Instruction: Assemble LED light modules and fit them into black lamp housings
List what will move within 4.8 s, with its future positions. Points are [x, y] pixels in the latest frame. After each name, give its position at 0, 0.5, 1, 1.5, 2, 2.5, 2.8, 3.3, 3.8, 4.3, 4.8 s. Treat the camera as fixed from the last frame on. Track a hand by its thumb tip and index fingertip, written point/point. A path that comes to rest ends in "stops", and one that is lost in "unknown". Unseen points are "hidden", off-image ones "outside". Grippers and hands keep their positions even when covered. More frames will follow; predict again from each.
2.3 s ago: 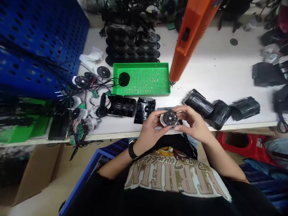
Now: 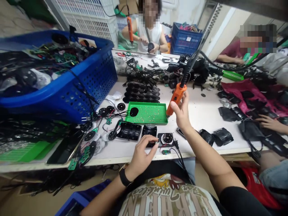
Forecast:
orange electric screwdriver: [177, 99] [202, 120] [204, 121] [199, 129] [200, 132] [201, 128] [201, 126] [211, 110] [210, 116] [208, 116] [208, 115]
black perforated disc: [167, 138] [168, 137] [169, 138] [169, 139] [169, 139] [169, 139] [169, 138] [161, 119] [160, 119] stops
left hand: [156, 143]/[157, 141] [165, 144]/[165, 137] [172, 143]/[170, 134] [171, 142]/[170, 135] [170, 142]/[170, 135] [171, 142]/[170, 135] [173, 142]/[171, 133] [162, 121]/[162, 118] [166, 128]/[166, 124] [169, 145]/[170, 134] [169, 145]/[169, 135]
right hand: [171, 101]/[182, 86] [203, 128]/[190, 104] [180, 126]/[184, 110] [182, 129]/[176, 126] [180, 130]/[175, 136] unknown

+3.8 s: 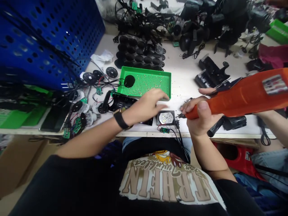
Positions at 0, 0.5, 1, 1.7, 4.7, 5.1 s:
orange electric screwdriver: [241, 97] [232, 94] [232, 93] [232, 94] [214, 107] [221, 102]
left hand: [167, 105]/[168, 100] [167, 124]/[170, 113] [168, 125]/[169, 114] [170, 126]/[169, 113] [167, 118]/[169, 113] [168, 118]/[169, 112]
right hand: [198, 102]/[201, 96] [200, 98]/[200, 93] [196, 100]/[198, 95] [197, 102]/[199, 95] [178, 107]/[179, 108] [188, 104]/[188, 100]

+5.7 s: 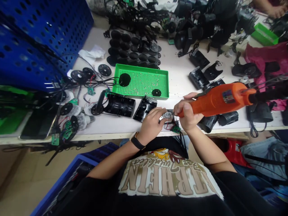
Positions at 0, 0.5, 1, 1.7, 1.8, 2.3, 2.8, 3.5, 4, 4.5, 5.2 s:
orange electric screwdriver: [218, 101] [217, 96] [201, 97] [201, 98] [205, 100] [200, 100] [196, 99] [237, 97] [230, 97] [243, 108] [221, 58]
left hand: [167, 117]/[168, 111] [167, 118]/[168, 111] [165, 117]/[166, 113] [165, 117]/[167, 114] [166, 117]/[167, 113] [166, 117]/[167, 115] [166, 116]/[167, 116] [167, 118]/[168, 111] [167, 119]/[168, 110] [172, 122]/[172, 121] [166, 126]/[165, 127]
right hand: [183, 103]/[185, 99] [186, 98]/[186, 93] [168, 104]/[171, 100] [168, 103]/[168, 99] [170, 105]/[170, 98] unknown

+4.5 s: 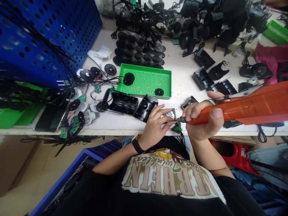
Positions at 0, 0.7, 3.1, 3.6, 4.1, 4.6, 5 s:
orange electric screwdriver: [243, 108] [221, 58] [196, 107] [207, 95] [256, 125] [249, 134] [218, 112]
left hand: [173, 122]/[173, 121] [167, 125]/[166, 126] [168, 127]/[170, 125] [168, 127]/[169, 127] [168, 128]/[170, 128] [168, 127]/[168, 129] [166, 122]/[164, 112]
right hand: [215, 109]/[211, 98] [221, 68]/[200, 67] [166, 108]/[172, 101] [181, 98]/[185, 91] [200, 123]/[201, 110] [193, 129]/[194, 115] [177, 112]/[180, 102]

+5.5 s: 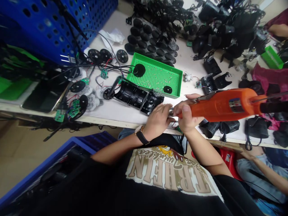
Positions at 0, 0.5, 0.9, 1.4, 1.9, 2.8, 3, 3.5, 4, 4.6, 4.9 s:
orange electric screwdriver: [223, 106] [200, 100] [231, 108] [222, 105] [259, 112] [276, 119] [277, 119] [275, 120] [244, 107] [237, 106] [238, 104]
round LED module with wired circuit board: [171, 112] [172, 112] [173, 112] [172, 113] [176, 114] [179, 115] [180, 115] [178, 114] stops
left hand: [173, 115]/[174, 110] [172, 114]/[173, 112] [173, 117]/[173, 110] [172, 116]/[173, 111] [175, 117]/[177, 108] [181, 116]/[181, 117] [180, 116]/[180, 117] [181, 117]/[181, 111] [176, 115]/[178, 111] stops
right hand: [183, 105]/[181, 102] [166, 107]/[172, 103] [192, 105]/[190, 103] [186, 104]/[185, 98] [215, 104]/[213, 103] [233, 111]/[231, 109] [233, 112]/[234, 105] [231, 110]/[230, 107] [205, 103]/[203, 103] [198, 103]/[203, 98] [198, 102]/[203, 98]

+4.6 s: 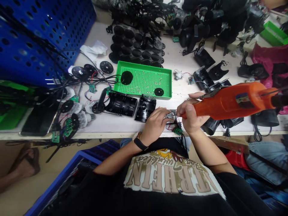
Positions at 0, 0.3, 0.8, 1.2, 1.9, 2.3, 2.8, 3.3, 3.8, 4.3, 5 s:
orange electric screwdriver: [227, 103] [227, 101] [229, 102] [226, 102] [207, 101] [199, 105] [245, 104] [211, 102] [208, 104] [229, 104] [208, 122]
round LED module with wired circuit board: [171, 116] [170, 116] [170, 116] [170, 115] [169, 115] [169, 116] [169, 115] [167, 116] [167, 116] [167, 116] [164, 117]
right hand: [185, 105]/[191, 98] [185, 104]/[191, 98] [185, 105]/[190, 98] [183, 105]/[188, 99] [176, 106]/[178, 101] [169, 107]/[175, 106] [191, 102]/[191, 101] [172, 106]/[179, 98] [171, 107]/[174, 101] [182, 106]/[182, 104] [165, 114]/[169, 108]

